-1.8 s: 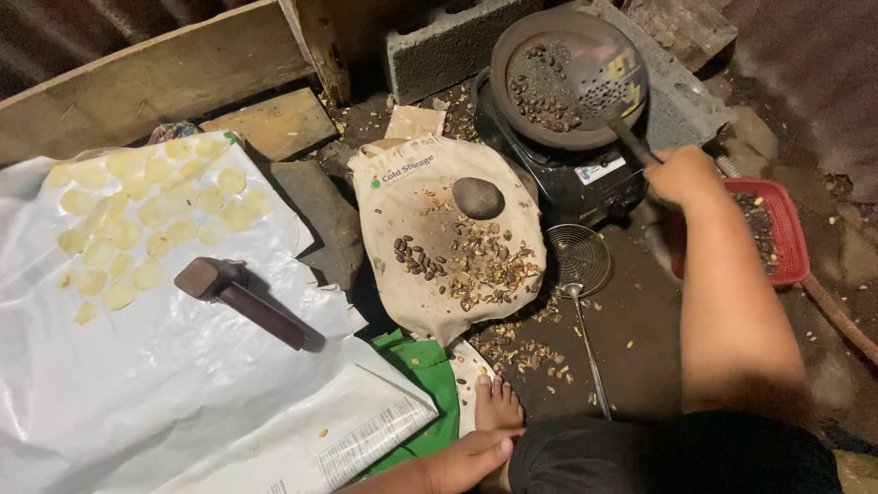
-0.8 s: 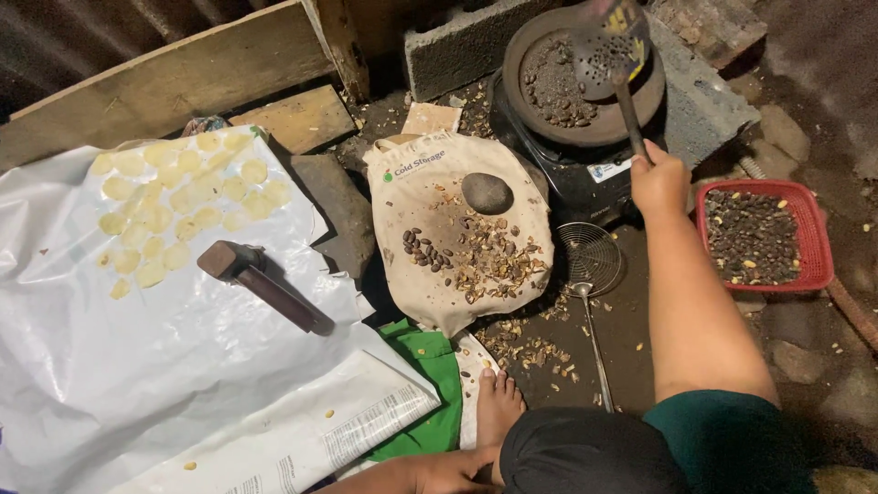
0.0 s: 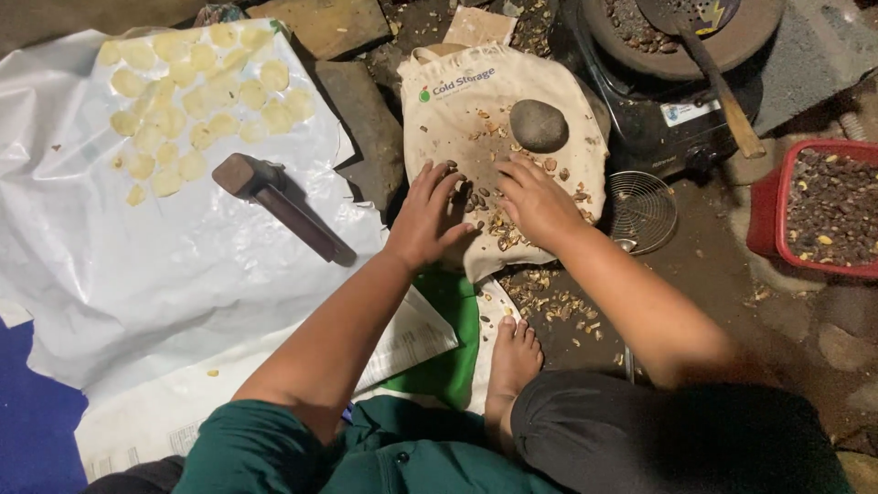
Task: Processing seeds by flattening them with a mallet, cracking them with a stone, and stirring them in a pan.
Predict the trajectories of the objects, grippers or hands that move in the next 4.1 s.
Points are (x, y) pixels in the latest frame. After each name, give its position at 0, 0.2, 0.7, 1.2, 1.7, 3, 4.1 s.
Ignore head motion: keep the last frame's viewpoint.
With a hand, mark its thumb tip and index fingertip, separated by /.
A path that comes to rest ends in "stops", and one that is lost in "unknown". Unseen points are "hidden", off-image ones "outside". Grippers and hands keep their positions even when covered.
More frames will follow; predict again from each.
round grey stone: (539, 125) (536, 123) (536, 145) (496, 145) (496, 162) (487, 138) (485, 143)
left hand: (474, 226)/(459, 172) (488, 211)/(483, 172) (496, 179)/(490, 173) (468, 179)/(466, 161) (486, 173)/(481, 167) (467, 173)/(467, 159) (463, 172)/(462, 157)
right hand: (503, 200)/(497, 181) (541, 151)/(538, 124) (540, 161)/(546, 128) (508, 161)/(507, 133) (504, 183)/(507, 151) (498, 159)/(500, 125) (495, 160)/(495, 135)

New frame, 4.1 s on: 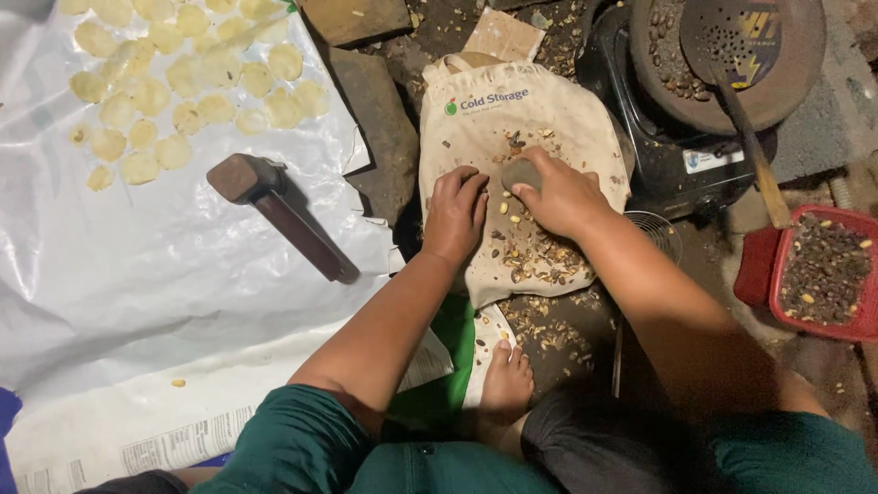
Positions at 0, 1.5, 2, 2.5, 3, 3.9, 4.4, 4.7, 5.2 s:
left hand: (485, 195)/(486, 179) (494, 196)/(491, 170) (492, 188)/(488, 175) (489, 193)/(491, 180) (503, 190)/(497, 184) (505, 186)/(500, 182) (486, 183)/(486, 172) (504, 185)/(499, 178) (483, 180)/(479, 172)
right hand: (523, 189)/(524, 161) (515, 208)/(516, 174) (524, 202)/(524, 171) (514, 204)/(507, 169) (531, 213)/(530, 183) (532, 214)/(526, 182) (532, 187)/(545, 162) (528, 187)/(536, 155) (519, 187)/(525, 156)

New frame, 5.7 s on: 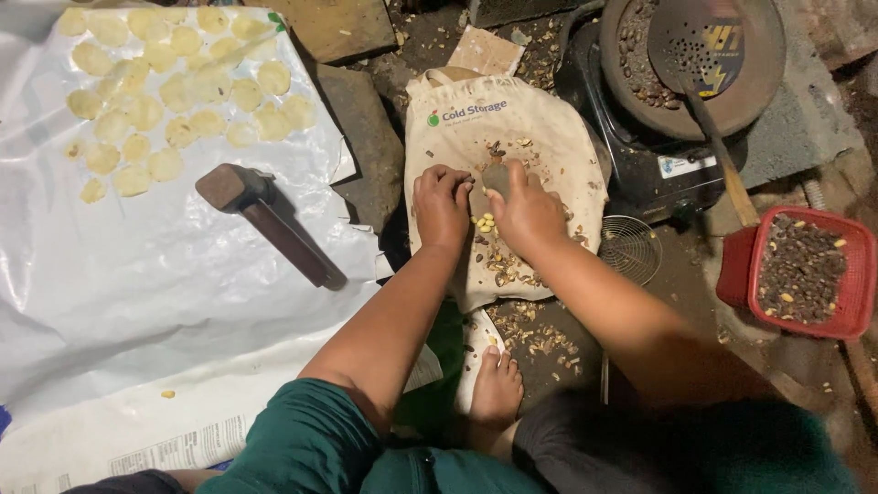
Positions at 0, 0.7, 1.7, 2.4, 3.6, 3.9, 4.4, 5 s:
round grey stone: (499, 180) (508, 172) (536, 166) stops
left hand: (471, 187)/(468, 180) (480, 195)/(474, 190) (471, 268)/(487, 246) (460, 387)/(468, 368) (453, 290)/(449, 277) (449, 297)/(447, 288) (437, 320)/(448, 326) (444, 329)/(441, 357)
right hand: (491, 194)/(511, 172) (508, 185)/(515, 159) (492, 185)/(497, 181) (541, 213)/(533, 192) (446, 272)/(454, 270) (455, 258)/(461, 269) (504, 198)/(502, 191) (489, 233)/(485, 204)

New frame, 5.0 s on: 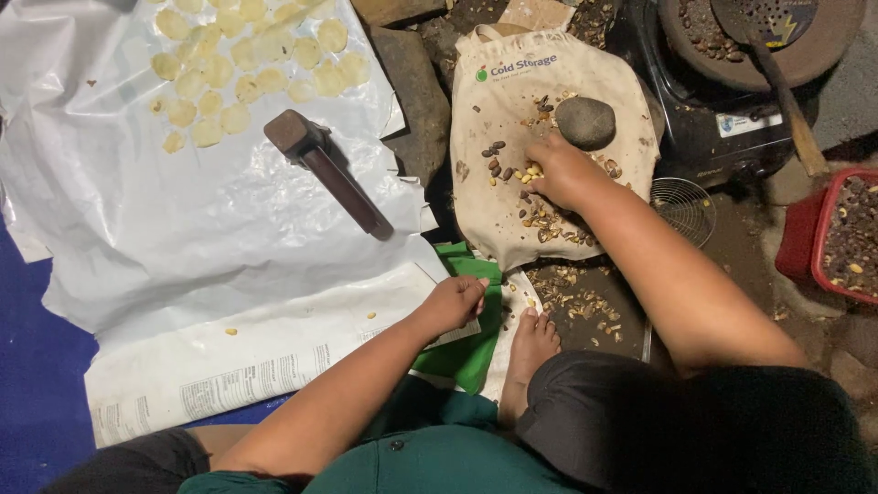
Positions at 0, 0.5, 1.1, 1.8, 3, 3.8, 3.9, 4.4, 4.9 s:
wooden-handled mallet: (318, 163) (318, 163) (318, 163) (318, 163) (318, 163) (318, 163) (318, 163) (312, 156) (351, 46)
handful of yellow shelled seeds: (531, 173) (569, 159) (568, 163) (545, 171) (459, 275) (464, 262) (442, 244) hidden hidden
left hand: (484, 283)/(480, 310) (480, 282)/(492, 285) (482, 278)/(495, 281) (475, 257)/(493, 258) (459, 254)/(475, 257) (462, 231)/(470, 239) (441, 216)/(457, 221) (257, 156)/(266, 139) (365, 112)/(359, 110)
right hand: (534, 189)/(530, 160) (560, 174)/(557, 161) (554, 175)/(551, 175) (534, 181)/(537, 181) (539, 180)/(542, 174) (473, 257)/(453, 230) (481, 213)/(470, 189) (306, 170)/(338, 145) (362, 51)/(378, 67)

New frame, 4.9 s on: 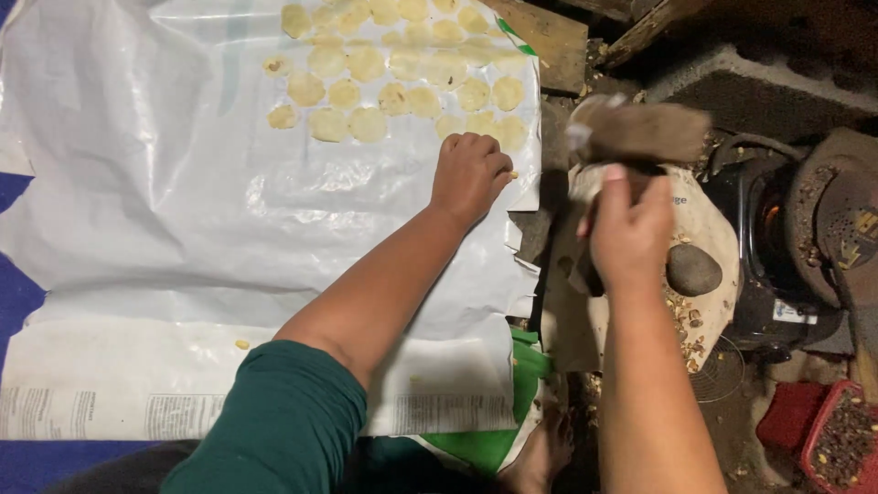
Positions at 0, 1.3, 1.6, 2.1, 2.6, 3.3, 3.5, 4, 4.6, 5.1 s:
wooden-handled mallet: (628, 165) (549, 188) (532, 194) (577, 150) (518, 175) (537, 164) (517, 177) (512, 165) (483, 157) (526, 136)
left hand: (508, 177)/(504, 172) (476, 177)/(465, 171) (459, 177)/(454, 173) (484, 172)/(476, 167) (459, 174)/(459, 158) (438, 184)/(428, 173) (443, 186)/(431, 154) (441, 167)/(441, 164) (424, 189)/(425, 176) (440, 175)/(443, 146)
right hand: (617, 164)/(611, 179) (522, 198)/(557, 192) (514, 199)/(549, 196) (551, 154)/(568, 177) (498, 180)/(518, 195) (523, 167)/(541, 174) (502, 179)/(533, 181) (491, 174)/(522, 177) (468, 169)/(495, 175) (514, 153)/(523, 147)

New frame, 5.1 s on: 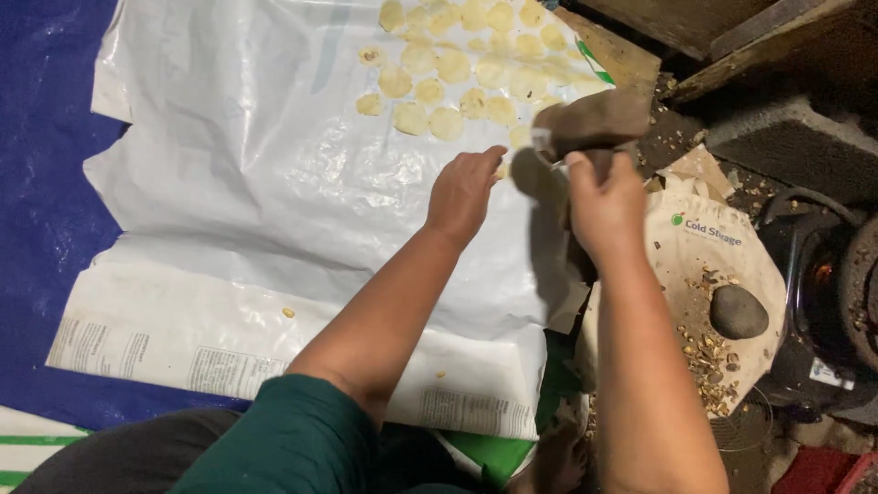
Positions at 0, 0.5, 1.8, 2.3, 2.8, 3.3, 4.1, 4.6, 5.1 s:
wooden-handled mallet: (593, 148) (528, 184) (608, 107) (519, 145) (572, 113) (510, 153) (498, 132) (562, 119) (503, 134)
left hand: (495, 176)/(503, 150) (489, 204)/(474, 183) (479, 155)/(475, 105) (450, 166)/(459, 160) (473, 143)/(471, 117) (447, 162)/(455, 153) (420, 177)/(415, 173) (456, 161)/(454, 138) (404, 155)/(410, 136)
right hand: (576, 164)/(584, 160) (512, 194)/(548, 187) (571, 122)/(555, 146) (502, 155)/(525, 161) (538, 134)/(551, 132) (496, 165)/(519, 169) (477, 145)/(499, 157) (530, 130)/(550, 140) (486, 146)/(512, 157)

